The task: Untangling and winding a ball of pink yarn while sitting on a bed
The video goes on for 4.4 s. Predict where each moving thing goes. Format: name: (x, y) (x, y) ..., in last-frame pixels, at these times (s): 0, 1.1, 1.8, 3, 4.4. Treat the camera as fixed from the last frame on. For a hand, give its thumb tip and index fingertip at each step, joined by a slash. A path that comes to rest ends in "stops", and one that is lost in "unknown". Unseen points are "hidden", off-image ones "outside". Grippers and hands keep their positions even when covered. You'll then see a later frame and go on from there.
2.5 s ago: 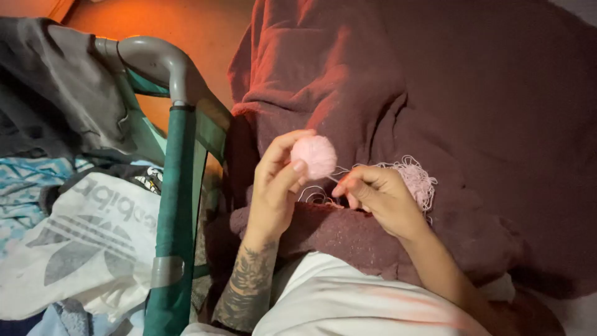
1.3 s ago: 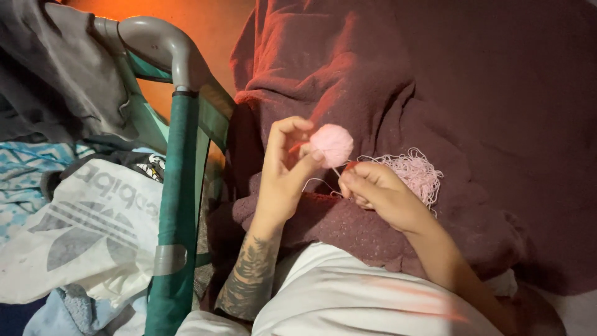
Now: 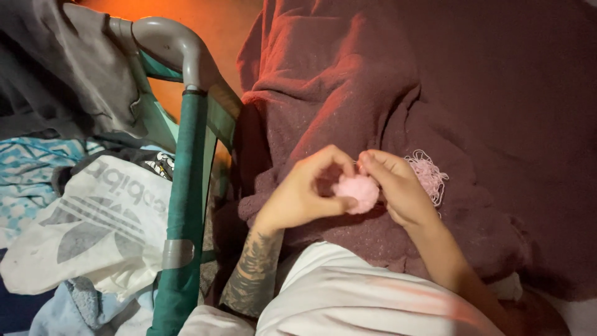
pink yarn ball: (357, 193) (343, 155) (346, 169) (353, 176) (340, 170)
left hand: (358, 203)/(352, 174) (341, 174)/(325, 138) (346, 183)/(348, 157) (353, 196)/(358, 154) (350, 186)/(355, 149)
right hand: (364, 155)/(357, 165) (369, 167)/(363, 181) (369, 164)/(360, 170) (372, 156)/(364, 166) (372, 161)/(360, 170)

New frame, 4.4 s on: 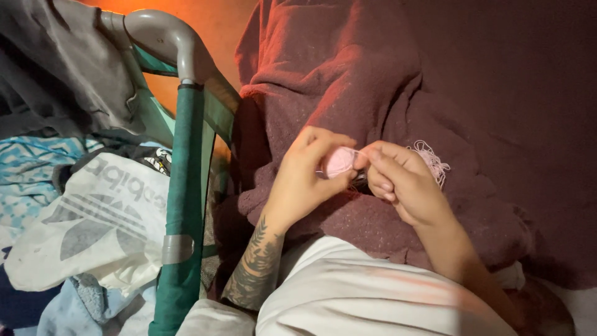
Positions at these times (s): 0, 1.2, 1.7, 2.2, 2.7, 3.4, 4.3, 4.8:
pink yarn ball: (340, 162) (343, 173) (338, 163) (300, 123) (355, 192) (340, 155) (352, 184) (334, 154)
left hand: (349, 178)/(354, 141) (340, 193)/(347, 162) (333, 181)/(345, 154) (290, 130)/(279, 110) (360, 216)/(371, 181) (353, 168)/(351, 133) (351, 204)/(358, 158) (344, 167)/(343, 139)
right hand: (372, 153)/(360, 163) (361, 158)/(358, 164) (381, 145)/(373, 149) (378, 155)/(372, 166) (377, 152)/(372, 160) (364, 162)/(356, 167) (359, 165)/(357, 172) (358, 165)/(353, 176)

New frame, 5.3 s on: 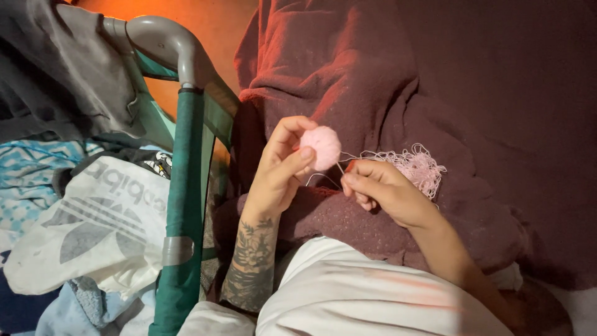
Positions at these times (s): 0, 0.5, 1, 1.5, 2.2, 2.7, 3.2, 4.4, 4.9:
pink yarn ball: (320, 148) (348, 196) (346, 187) (346, 185) (337, 150) (352, 201) (322, 148) (329, 152) (330, 173)
left hand: (309, 151)/(312, 128) (352, 213)/(354, 186) (345, 204)/(354, 157) (345, 202)/(345, 158) (348, 164)/(335, 137) (351, 212)/(351, 179) (327, 158)/(311, 138) (337, 158)/(328, 143) (319, 163)/(317, 142)
right hand: (347, 178)/(347, 192) (355, 165)/(357, 178) (356, 164)/(351, 174) (379, 143)/(370, 150) (347, 170)/(348, 185) (361, 162)/(360, 176) (342, 176)/(342, 193) (353, 172)/(350, 188) (393, 139)/(391, 151)

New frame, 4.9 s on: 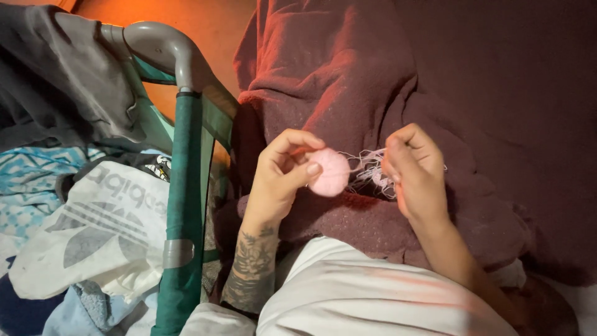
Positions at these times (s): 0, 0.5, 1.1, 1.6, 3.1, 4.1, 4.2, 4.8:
pink yarn ball: (327, 173) (350, 186) (330, 163) (347, 197) (345, 188) (343, 166) (342, 169) (306, 169)
tangled pile of pink yarn: (379, 173) (379, 173) (379, 173) (379, 173) (379, 173) (379, 173) (379, 173) (360, 179)
left hand: (316, 163)/(314, 142) (334, 193)/(329, 151) (336, 170)/(317, 152) (340, 205)/(325, 168) (344, 193)/(333, 162) (358, 183)/(351, 147) (361, 188)/(353, 149) (300, 148)/(309, 150)
right hand: (390, 138)/(388, 149) (357, 162)/(353, 156) (353, 174)/(352, 181) (341, 177)/(345, 179) (374, 165)/(367, 173) (367, 164)/(358, 170) (362, 165)/(354, 171) (337, 178)/(335, 166)

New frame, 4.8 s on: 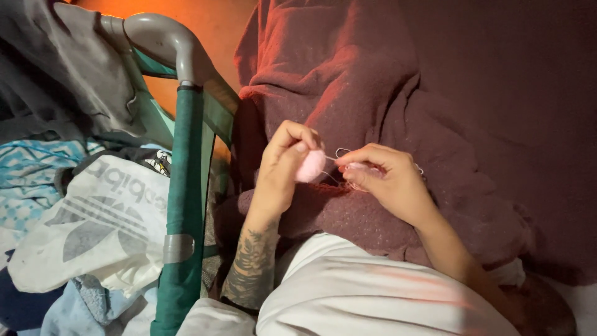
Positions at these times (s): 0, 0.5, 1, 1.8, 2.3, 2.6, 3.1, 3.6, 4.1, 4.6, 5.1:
pink yarn ball: (310, 164) (273, 176) (233, 175) (269, 179) (262, 177) (260, 176) (268, 173) (259, 178) (246, 187) (192, 193) (120, 229)
tangled pile of pink yarn: (364, 175) (357, 174) (419, 154) (381, 167) stops
left hand: (304, 143)/(313, 145) (266, 150)/(275, 153) (224, 154)/(233, 157) (255, 153)/(270, 155) (250, 154)/(261, 155) (247, 152)/(258, 154) (256, 149)/(268, 151) (248, 154)/(259, 157) (236, 160)/(245, 167) (173, 172)/(181, 168) (112, 218)/(106, 212)
right hand: (340, 173)/(338, 162) (359, 154)/(355, 158) (491, 112)/(487, 109) (336, 171)/(344, 162) (364, 159)/(376, 146) (362, 160)/(359, 150) (371, 169)/(368, 165) (361, 167)/(361, 160) (360, 167)/(359, 153) (366, 160)/(364, 146) (405, 138)/(402, 123)

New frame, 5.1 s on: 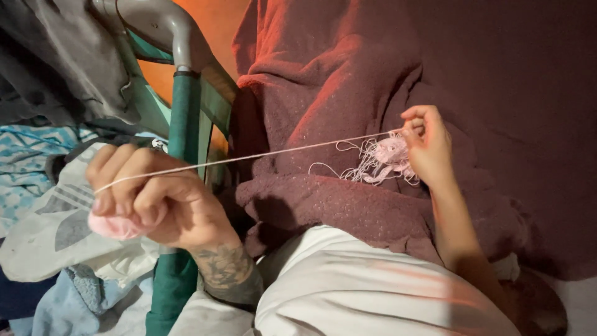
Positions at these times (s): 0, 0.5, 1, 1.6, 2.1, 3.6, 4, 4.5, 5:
pink yarn ball: (117, 222) (81, 246) (275, 183) (336, 155) (340, 145) (371, 183) (335, 144) (358, 196) (329, 170)
left hand: (108, 210)/(101, 204) (68, 241)/(58, 226) (269, 166)/(255, 154) (326, 159)/(296, 140) (352, 156)/(330, 131) (371, 199)/(363, 150) (343, 156)/(320, 128) (363, 219)/(358, 180) (329, 197)/(334, 143)
right hand: (408, 133)/(406, 117) (445, 139)/(440, 129) (424, 136)/(428, 103) (348, 163)/(346, 168) (352, 178)/(353, 181) (377, 140)/(371, 146) (342, 170)/(345, 173) (371, 160)/(367, 167) (362, 160)/(354, 152)

